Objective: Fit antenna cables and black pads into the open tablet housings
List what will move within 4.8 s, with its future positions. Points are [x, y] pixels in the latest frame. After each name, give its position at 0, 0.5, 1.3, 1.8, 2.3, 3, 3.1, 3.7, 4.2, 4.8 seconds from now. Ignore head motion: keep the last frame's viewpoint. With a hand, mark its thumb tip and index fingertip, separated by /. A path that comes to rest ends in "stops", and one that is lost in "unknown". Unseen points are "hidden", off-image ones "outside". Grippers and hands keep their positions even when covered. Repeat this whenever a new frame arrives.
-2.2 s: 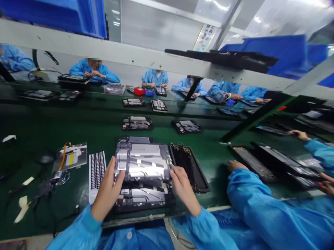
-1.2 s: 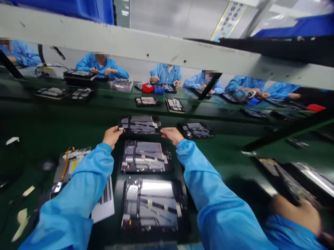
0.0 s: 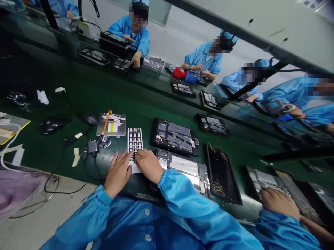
left hand: [129, 166]/[134, 152] [131, 165]/[137, 155] [174, 193]/[175, 191] [175, 193]/[176, 193] [175, 193]/[176, 194] [177, 191]/[177, 193] [177, 192]/[177, 192] [147, 173]/[152, 165] [137, 166]/[140, 156] [154, 171]/[155, 165]
right hand: [136, 160]/[137, 160] [140, 157]/[140, 158] [182, 196]/[177, 194] [180, 195]/[175, 194] [180, 195]/[176, 192] [183, 195]/[182, 194] [184, 195]/[182, 194] [177, 191]/[171, 184] [142, 159]/[143, 160] [220, 190]/[217, 192]

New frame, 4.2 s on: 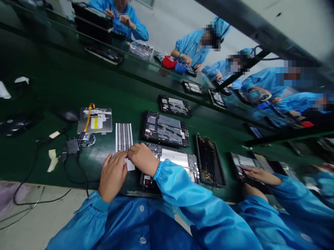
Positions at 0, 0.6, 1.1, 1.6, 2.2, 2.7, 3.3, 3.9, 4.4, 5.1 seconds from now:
open tablet housing: [171, 165] [171, 165] [171, 165] [171, 165] [171, 165] [171, 165] [171, 165] [175, 143] [169, 129] [169, 129]
open tablet housing: [175, 106] [175, 106] [175, 106] [175, 106] [175, 106] [175, 106] [175, 106] [175, 106] [175, 106] [172, 85]
left hand: [125, 164]/[128, 154] [142, 169]/[144, 163] [186, 189]/[187, 186] [188, 189]/[187, 186] [188, 189]/[191, 190] [193, 188]/[192, 189] [180, 194]/[191, 181] [158, 154]/[149, 137] [134, 91]/[126, 85] [148, 90]/[137, 75]
right hand: [130, 157]/[131, 157] [208, 182]/[205, 184] [196, 193]/[192, 192] [193, 191]/[189, 189] [196, 192]/[192, 189] [200, 192]/[198, 189] [205, 198]/[203, 186] [207, 165]/[199, 157] [174, 102]/[172, 101] [199, 106]/[194, 104]

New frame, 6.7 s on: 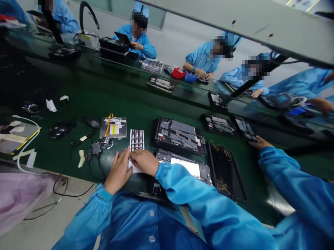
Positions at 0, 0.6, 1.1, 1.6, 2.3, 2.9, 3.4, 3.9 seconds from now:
left hand: [130, 166]/[130, 147] [132, 165]/[132, 148] [175, 196]/[178, 192] [175, 193]/[176, 193] [175, 193]/[177, 197] [172, 197]/[177, 196] [174, 196]/[178, 197] [175, 195]/[178, 196]
right hand: [133, 161]/[133, 162] [143, 155]/[143, 157] [184, 201]/[181, 201] [180, 197]/[177, 197] [179, 198]/[175, 195] [185, 201]/[183, 195] [184, 201]/[181, 196] [184, 202]/[180, 195]

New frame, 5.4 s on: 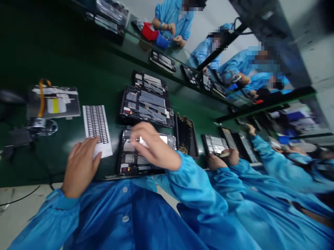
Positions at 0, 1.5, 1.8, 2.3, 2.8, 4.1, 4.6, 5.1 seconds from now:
open tablet housing: [146, 153] [146, 153] [146, 153] [146, 153] [160, 144] [151, 104] stops
open tablet housing: [150, 83] [150, 83] [150, 83] [150, 83] [150, 83] [107, 69] [123, 38] [156, 156]
left hand: [103, 153]/[102, 139] [169, 171]/[168, 172] [169, 170]/[168, 172] [154, 169]/[153, 153] [133, 151]/[118, 129] [85, 60]/[78, 57] [88, 31]/[71, 16] [130, 180]/[125, 163]
right hand: [132, 146]/[130, 146] [175, 174]/[173, 171] [174, 172]/[172, 170] [178, 172]/[182, 160] [193, 155]/[188, 144] [124, 63]/[126, 66] [155, 58]/[155, 60] [191, 164]/[185, 161]

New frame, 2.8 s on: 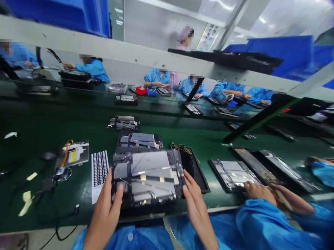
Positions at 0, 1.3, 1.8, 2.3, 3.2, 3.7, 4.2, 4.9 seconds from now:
open tablet housing: [148, 178] [141, 143] stops
open tablet housing: [124, 123] [112, 123] [116, 108] [149, 194] [147, 181] stops
left hand: [120, 186]/[111, 169] [99, 122]/[96, 122] [97, 114]/[90, 110] [120, 218]/[117, 200] [98, 196]/[105, 183] [112, 200]/[114, 191] [142, 207]/[141, 202] [139, 201]/[140, 205]
right hand: [183, 187]/[179, 175] [123, 118]/[125, 118] [138, 113]/[139, 114] [182, 198]/[182, 196] [106, 185]/[109, 186] [146, 198]/[145, 201] [146, 207]/[144, 207] [146, 206]/[144, 205]

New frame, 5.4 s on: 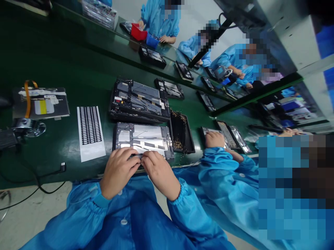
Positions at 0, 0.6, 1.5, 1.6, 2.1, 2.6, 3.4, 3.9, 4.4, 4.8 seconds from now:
left hand: [139, 162]/[140, 163] [138, 163]/[141, 162] [139, 163]/[141, 162] [137, 166]/[141, 162] [130, 170]/[136, 162] [91, 152]/[93, 140] [157, 165]/[161, 163] [161, 160]/[162, 160] stops
right hand: [142, 163]/[139, 162] [148, 165]/[145, 162] [148, 166]/[142, 160] [148, 169]/[144, 161] [147, 169]/[142, 161] [95, 142]/[99, 143] [169, 161]/[166, 161] [167, 158]/[163, 159] [165, 159]/[162, 158] [171, 160]/[167, 156]

